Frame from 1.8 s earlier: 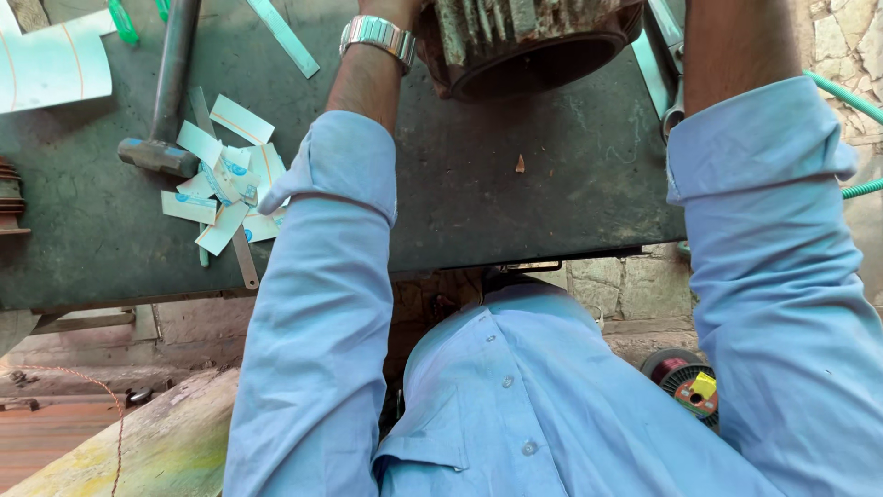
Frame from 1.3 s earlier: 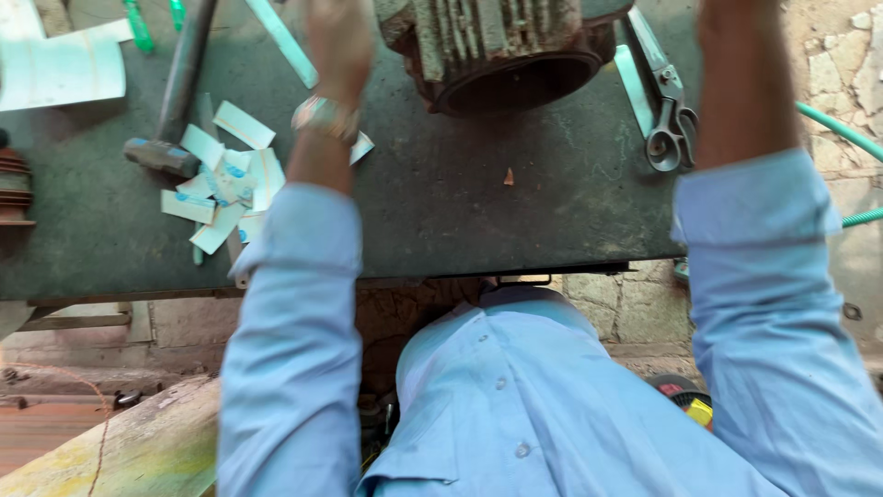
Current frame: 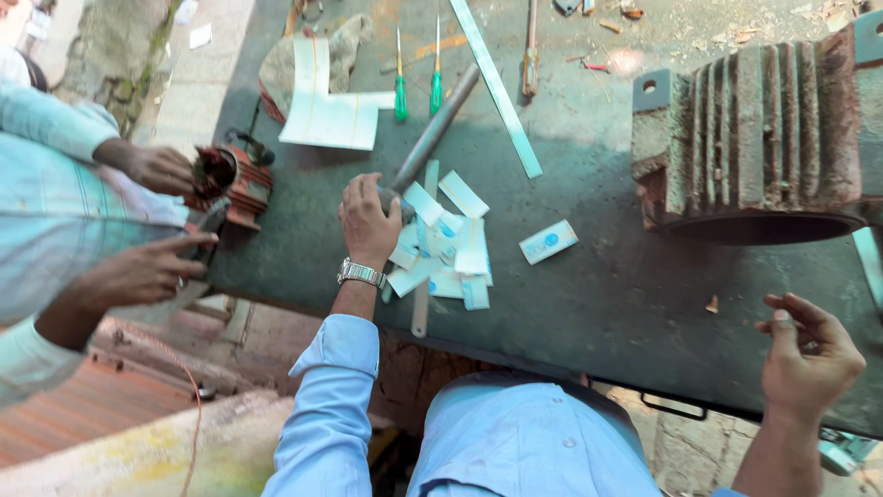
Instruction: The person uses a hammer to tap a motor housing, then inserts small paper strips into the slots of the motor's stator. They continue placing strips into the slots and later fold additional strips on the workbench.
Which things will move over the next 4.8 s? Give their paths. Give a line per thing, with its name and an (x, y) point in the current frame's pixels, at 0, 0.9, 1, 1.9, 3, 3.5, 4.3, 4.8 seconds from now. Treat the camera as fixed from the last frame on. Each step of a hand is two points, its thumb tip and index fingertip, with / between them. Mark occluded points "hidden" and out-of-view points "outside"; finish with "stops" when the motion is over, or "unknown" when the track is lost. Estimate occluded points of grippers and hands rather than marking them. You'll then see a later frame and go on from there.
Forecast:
metal-handled hammer: (425, 144) (366, 151) (369, 163) (622, 370) (679, 252) (673, 262) (680, 254) (689, 273)
finned motor housing with stator: (759, 138) (759, 138) (759, 138) (759, 138) (771, 139) (789, 132) (805, 117) (817, 107)
left hand: (397, 199)/(379, 178) (383, 186)/(373, 203) (383, 207)/(379, 224) (643, 261)/(646, 259) (816, 155)/outside (829, 152)/outside (851, 144)/outside (854, 138)/outside
right hand: (783, 315)/(782, 303) (735, 369)/(737, 358) (728, 360)/(727, 349) (591, 410)/(616, 409) (593, 227)/(606, 232) (593, 226)/(605, 233) (616, 213)/(624, 220) (618, 213)/(627, 224)

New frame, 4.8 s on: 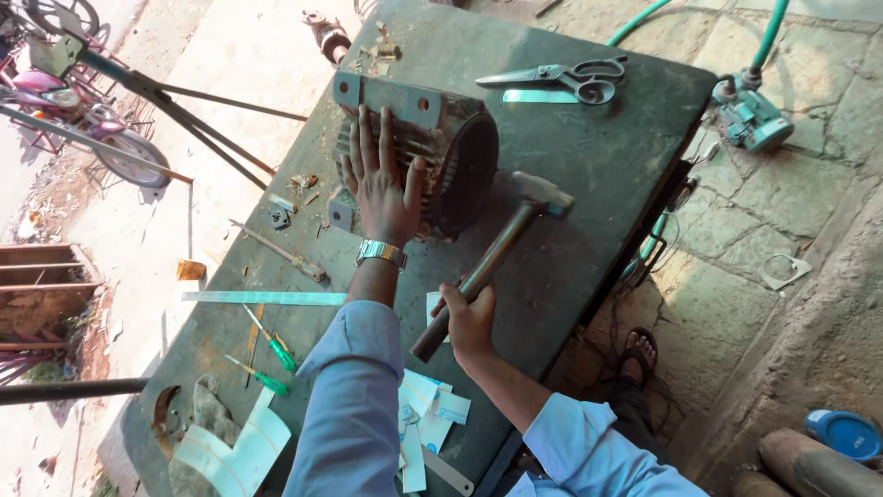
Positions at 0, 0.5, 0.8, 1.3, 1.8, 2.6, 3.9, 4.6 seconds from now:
metal-handled hammer: (494, 257) (490, 262) (487, 262) (483, 271) (470, 279) (485, 232) (489, 229) (496, 249)
finned motor housing with stator: (414, 155) (418, 158) (417, 150) (422, 160) (426, 167) stops
left hand: (419, 157)/(378, 109) (421, 157)/(383, 111) (421, 155)/(383, 108) (423, 159)/(389, 113) (424, 165)/(391, 121) stops
right hand: (440, 285)/(454, 280) (440, 293)/(453, 284) (442, 298)/(456, 290) (443, 303)/(456, 291) (442, 318)/(452, 306) (455, 282)/(468, 271) (460, 279)/(472, 265) (460, 285)/(474, 277)

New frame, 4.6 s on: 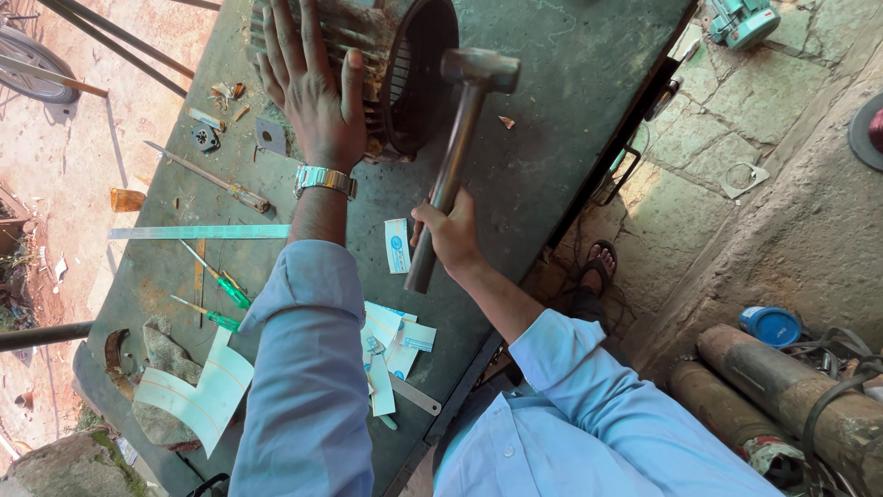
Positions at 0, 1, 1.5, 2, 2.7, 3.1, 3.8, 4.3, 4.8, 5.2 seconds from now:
metal-handled hammer: (453, 159) (607, 69) outside outside outside outside (533, 21) outside outside outside
finned motor housing with stator: (359, 66) (334, 0) hidden hidden (461, 80) (479, 103) (477, 109) (477, 109) (473, 131) (481, 131)
left hand: (356, 51)/outside outside unknown
right hand: (418, 205)/(432, 194) (619, 103)/(619, 96) outside outside outside outside (555, 32)/outside (527, 11)/outside outside outside

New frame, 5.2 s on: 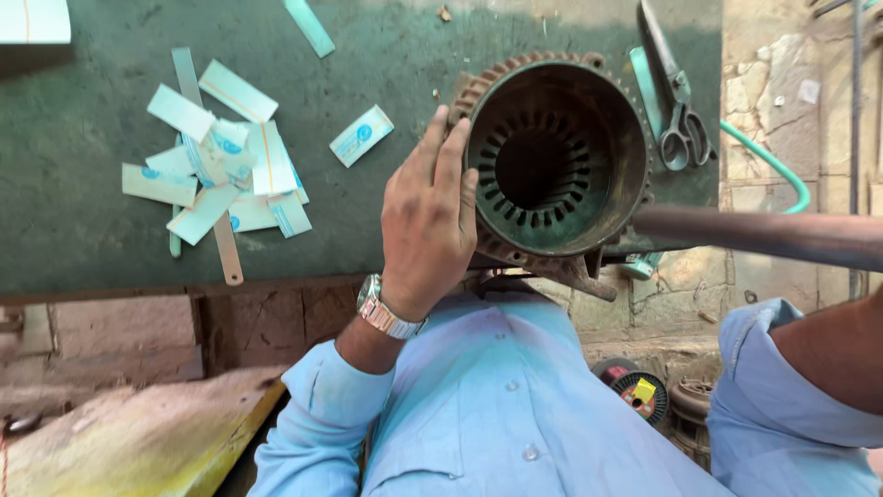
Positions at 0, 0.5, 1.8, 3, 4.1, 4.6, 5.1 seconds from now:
metal-handled hammer: (814, 237) (800, 229) (876, 230) (779, 200) (818, 157) (821, 121) (817, 63)
left hand: (472, 170)/(460, 115) (477, 173)/(472, 121) (487, 175)/(484, 126) (489, 165)/(490, 119) (492, 164)/(492, 114) (491, 164)/(492, 115) (487, 162)/(485, 113)
right hand: outside/(872, 238) (818, 223)/(752, 232) (827, 225)/outside (721, 182)/(865, 130) (800, 137)/outside outside outside

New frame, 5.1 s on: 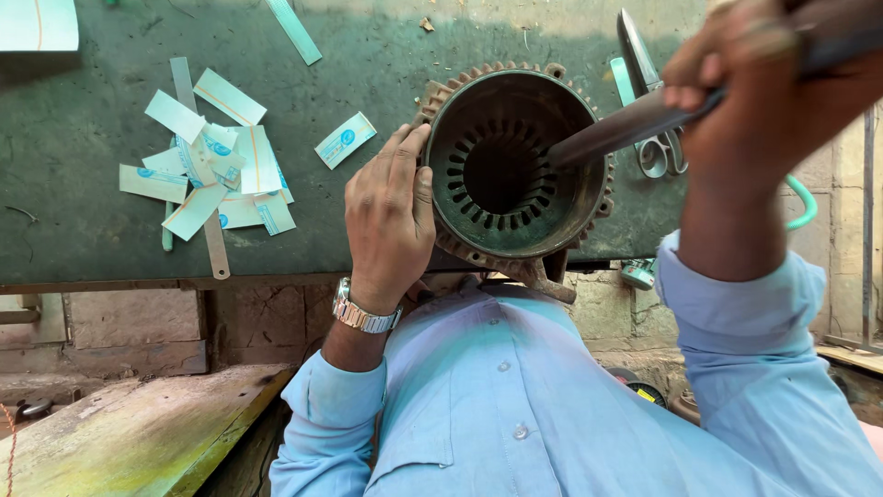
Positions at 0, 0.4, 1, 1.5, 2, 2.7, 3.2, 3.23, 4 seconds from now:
metal-handled hammer: (731, 80) (713, 66) (722, 61) (693, 41) (678, 56) (674, 43) (662, 34) (657, 36) (633, 33)
right hand: (730, 18)/(775, 16) (714, 3)/(740, 24) outside outside outside outside/(684, 3) outside outside outside

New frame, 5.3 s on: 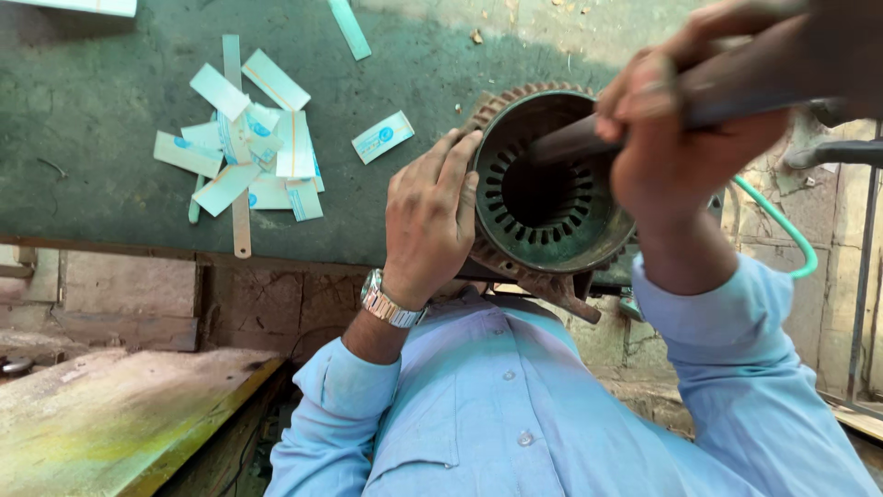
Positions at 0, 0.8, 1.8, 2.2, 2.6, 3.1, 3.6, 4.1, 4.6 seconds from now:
metal-handled hammer: (704, 91) (651, 85) (636, 128) (688, 168) (742, 196) (760, 229) (748, 213) (790, 292) (739, 209)
finned motor housing with stator: (552, 184) (549, 180) (548, 180) (551, 178) (556, 177) (558, 177) (555, 173) (580, 148) (583, 166)
left hand: (473, 172)/(474, 128) (472, 172)/(474, 127) (475, 172)/(477, 126) (474, 171)/(476, 124) (474, 170)/(477, 124) (472, 169)/(477, 123) (473, 167)/(475, 120) (490, 143)/(489, 96) (493, 165)/(481, 115)
right hand: (658, 60)/(716, 20) (616, 57)/(654, 34) (593, 96)/(640, 53) (635, 141)/(691, 106) (673, 153)/(732, 127) (680, 184)/(795, 149) (752, 176)/(817, 164) (800, 297)/(810, 304) (723, 196)/(746, 180)

